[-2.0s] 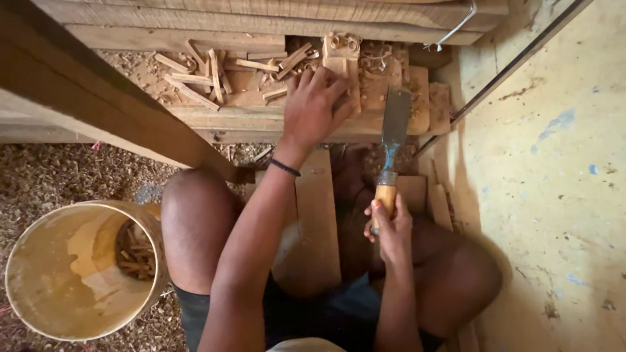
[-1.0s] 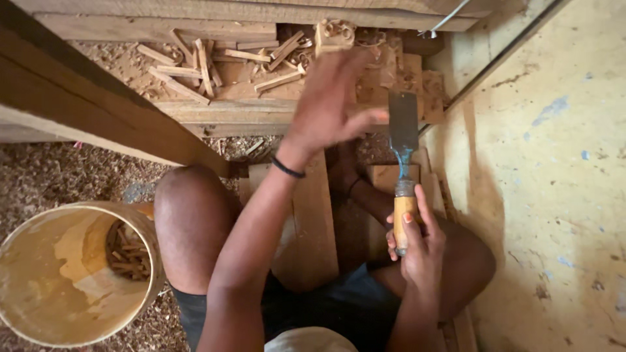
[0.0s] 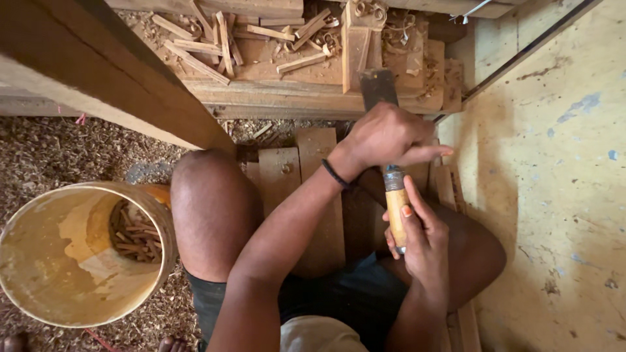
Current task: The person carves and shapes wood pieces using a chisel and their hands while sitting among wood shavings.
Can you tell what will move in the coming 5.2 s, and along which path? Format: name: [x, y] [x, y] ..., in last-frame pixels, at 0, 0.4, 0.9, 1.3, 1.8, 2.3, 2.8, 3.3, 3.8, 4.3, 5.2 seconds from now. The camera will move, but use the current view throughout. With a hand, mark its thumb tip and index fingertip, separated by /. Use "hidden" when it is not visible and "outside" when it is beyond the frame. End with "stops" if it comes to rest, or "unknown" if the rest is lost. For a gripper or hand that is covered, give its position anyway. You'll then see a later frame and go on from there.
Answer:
wide chisel with wooden handle: [391, 162] [365, 170] [367, 152] [334, 151] [321, 122] [361, 125] [381, 167] [362, 164] [363, 162] stops
left hand: [449, 155]/[418, 148] [427, 155]/[396, 146] [416, 127]/[385, 127] [382, 133]/[350, 129] [379, 103]/[360, 97] [412, 120]/[390, 109] [430, 168]/[400, 160] [408, 156]/[386, 151] [409, 156]/[385, 150] [410, 156]/[384, 154] [409, 143]/[386, 141]
right hand: [407, 208]/[409, 178] [373, 213]/[380, 183] [382, 189]/[386, 161] [336, 189]/[345, 162] [323, 153]/[332, 131] [373, 158]/[376, 132] [392, 208]/[397, 180] [375, 199]/[376, 173] stops

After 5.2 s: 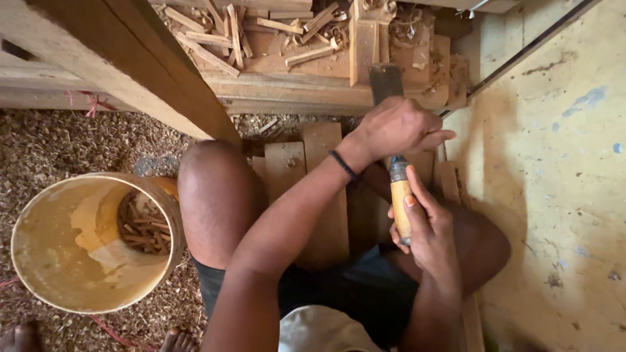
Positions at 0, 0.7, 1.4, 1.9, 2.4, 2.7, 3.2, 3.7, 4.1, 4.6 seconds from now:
wide chisel with wooden handle: [395, 154] [390, 120] [406, 114] [412, 141] [417, 139] [418, 142] [431, 151] [412, 153] [412, 153] [407, 152]
left hand: [450, 138]/[422, 136] [440, 101]/[423, 96] [410, 102]/[406, 87] [385, 79]/[375, 45] [390, 75]/[385, 55] [394, 78]/[391, 33] [474, 151]/[475, 110] [467, 147]/[437, 137] [465, 138]/[432, 134] [471, 130]/[431, 126]
right hand: [408, 200]/[410, 171] [397, 162]/[396, 133] [408, 159]/[415, 133] [401, 185]/[423, 156] [429, 185]/[422, 161] [418, 185]/[431, 160] [452, 199]/[444, 170] [443, 200]/[431, 172] [443, 197]/[430, 170] [437, 195]/[426, 168]

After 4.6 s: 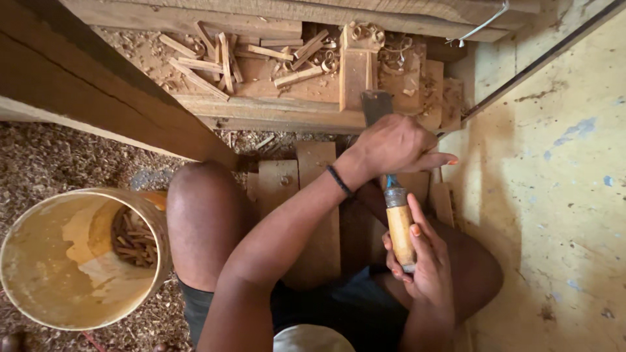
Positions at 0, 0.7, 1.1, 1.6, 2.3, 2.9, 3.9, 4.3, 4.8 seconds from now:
wide chisel with wooden handle: [390, 180] [378, 138] [405, 165] [405, 183] [400, 181] [400, 180] [390, 176] [389, 165] [381, 140]
left hand: [453, 162]/[415, 155] [438, 128]/[407, 118] [459, 170]/[423, 156] [455, 180]/[424, 176] [451, 181]/[420, 175] [452, 177]/[419, 173] [444, 158]/[419, 157] [445, 148]/[423, 147] [428, 130]/[410, 118]
right hand: [419, 225]/[411, 195] [394, 183]/[394, 155] [430, 216]/[423, 182] [433, 231]/[424, 199] [428, 231]/[418, 199] [430, 228]/[419, 197] [405, 222]/[404, 190] [403, 210]/[401, 180] [394, 179]/[392, 151]

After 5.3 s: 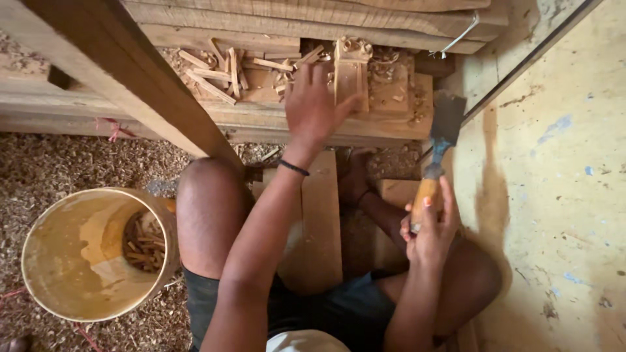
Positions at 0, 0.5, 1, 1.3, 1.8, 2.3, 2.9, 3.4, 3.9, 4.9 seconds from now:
wide chisel with wooden handle: [435, 161] [414, 174] [410, 175] [455, 208] [586, 202] [482, 256] [468, 212] [423, 179] [405, 186] [402, 170]
left hand: [360, 97]/[327, 70] [301, 22]/[286, 32] [240, 5]/outside unknown
right hand: [425, 197]/[443, 178] [411, 208]/[420, 189] [404, 211]/[419, 190] [440, 253]/[471, 235] [489, 202]/[510, 181] [420, 249]/[437, 240] [421, 244]/[432, 232] [401, 219]/[404, 214] [389, 225]/[392, 222] [389, 207]/[389, 204]

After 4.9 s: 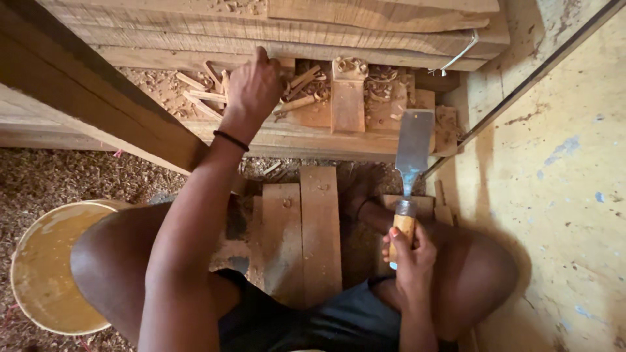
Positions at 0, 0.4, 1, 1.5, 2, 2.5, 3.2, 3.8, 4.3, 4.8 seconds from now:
wide chisel with wooden handle: [407, 190] [391, 159] [366, 145] [371, 155] [369, 158] [369, 157] [372, 155] [376, 157] [375, 158] [371, 166]
small thin wood strip: hidden [264, 70] [280, 65] [296, 60] hidden hidden [333, 98] stops
left hand: [280, 76]/[271, 73] [271, 86]/[271, 74] [276, 81]/[269, 77] [293, 72]/[283, 69] [340, 94]/[318, 93] [349, 90]/[320, 94] [262, 92]/[269, 90] [278, 154]/[286, 123] [335, 136]/[318, 95] [337, 136]/[315, 100]
right hand: [393, 228]/[394, 224] [382, 196]/[384, 194] [355, 184]/[363, 182] [366, 191]/[369, 188] [362, 196]/[367, 191] [362, 197]/[368, 194] [369, 193]/[370, 189] [381, 204]/[380, 200] [383, 200]/[379, 192] [371, 207]/[377, 186]

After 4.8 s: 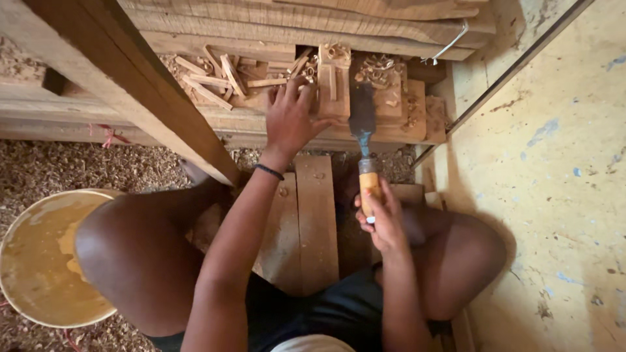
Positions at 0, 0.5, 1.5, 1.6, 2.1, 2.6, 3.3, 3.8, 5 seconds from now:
wide chisel with wooden handle: [366, 153] [399, 188] [367, 185] [366, 184] [366, 182] [362, 181] [355, 155] [354, 146] [379, 180]
left hand: [333, 123]/[312, 88] [395, 181]/[396, 129] [401, 180]/[386, 176] [400, 180]/[386, 176] [402, 177]/[378, 175] [400, 171]/[384, 169] [388, 144]/[378, 141] [395, 142]/[385, 134] [422, 170]/[395, 168]
right hand: [366, 191]/[371, 173] [407, 231]/[411, 203] [393, 222]/[383, 196] [393, 221]/[382, 195] [394, 220]/[384, 194] [381, 221]/[379, 194] [365, 190]/[370, 165] [371, 183]/[371, 159] [413, 219]/[400, 192]

